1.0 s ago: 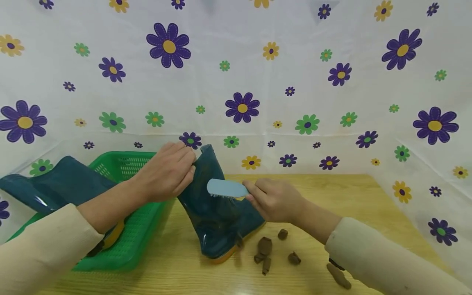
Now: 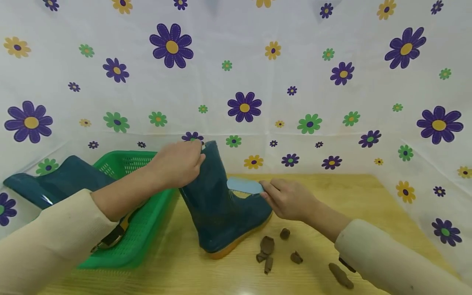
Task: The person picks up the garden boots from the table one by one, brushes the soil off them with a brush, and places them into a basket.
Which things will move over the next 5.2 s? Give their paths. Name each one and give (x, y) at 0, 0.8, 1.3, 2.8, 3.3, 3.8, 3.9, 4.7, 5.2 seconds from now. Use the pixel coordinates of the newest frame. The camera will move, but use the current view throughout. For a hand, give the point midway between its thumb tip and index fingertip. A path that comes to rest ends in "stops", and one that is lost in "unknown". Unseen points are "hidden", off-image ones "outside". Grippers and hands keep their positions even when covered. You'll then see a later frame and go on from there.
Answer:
dark teal rubber boot: (220, 208) (238, 217) (232, 227) (228, 227) stops
light blue scrub brush: (248, 187) (270, 166) (233, 218) (223, 238) (236, 235) (230, 239) (234, 239) (239, 240) (229, 242)
flat brown soil clump: hidden (227, 221) (226, 233) (223, 248) stops
left hand: (196, 158) (214, 233) (198, 248) (199, 218) (198, 220) (200, 228) (202, 227) (194, 228) (197, 229)
right hand: (252, 188) (270, 173) (238, 213) (229, 229) (241, 230) (234, 232) (240, 231) (242, 234) (233, 233)

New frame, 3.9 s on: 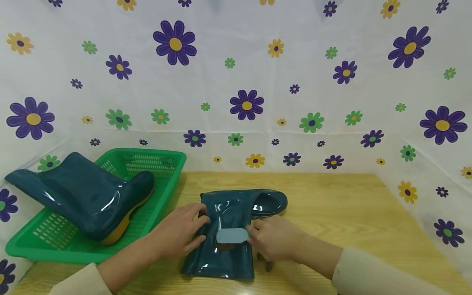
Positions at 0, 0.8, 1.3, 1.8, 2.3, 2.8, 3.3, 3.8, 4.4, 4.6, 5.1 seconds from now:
light blue scrub brush: (235, 236) (240, 237) (230, 239) (230, 235) (234, 229) (230, 259) (231, 252) (228, 226) (255, 275) (242, 251) (256, 266)
flat brown soil clump: (226, 245) (226, 245) (226, 245) (226, 245) (226, 245) (222, 250) (224, 248) (227, 247) (239, 274) (236, 270) (240, 268)
right hand: (241, 229) (244, 231) (235, 231) (235, 228) (237, 224) (234, 246) (237, 244) (235, 225) (254, 256) (246, 243) (258, 250)

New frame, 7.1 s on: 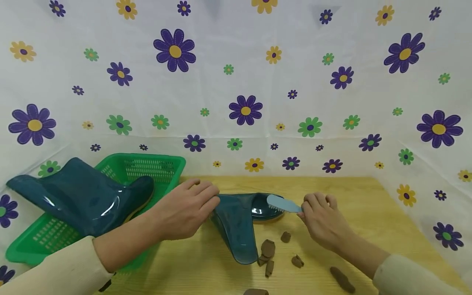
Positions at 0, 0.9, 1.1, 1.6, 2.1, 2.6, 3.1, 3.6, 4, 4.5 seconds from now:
dark teal rubber boot: (237, 219) (226, 198) (225, 198) (224, 198) (224, 190) (212, 177) (173, 154) (120, 155) (117, 187) (109, 205)
light blue scrub brush: (287, 205) (323, 196) (321, 196) (313, 204) (314, 204) (322, 202) (325, 203) stops
left hand: (210, 203) (202, 168) (198, 166) (210, 170) (210, 156) (193, 138) (143, 116) (87, 113) (95, 151) (75, 173)
right hand: (292, 208) (320, 203) (318, 206) (311, 210) (313, 207) (323, 209) stops

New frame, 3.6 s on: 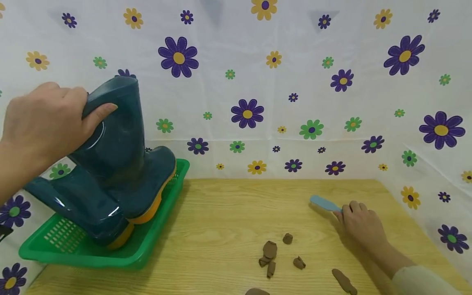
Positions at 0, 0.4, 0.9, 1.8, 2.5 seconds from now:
dark teal rubber boot: (125, 156) (123, 186) (115, 204) (102, 211) (102, 211)
left hand: (96, 117) (103, 153) (84, 174) (148, 165) (214, 176)

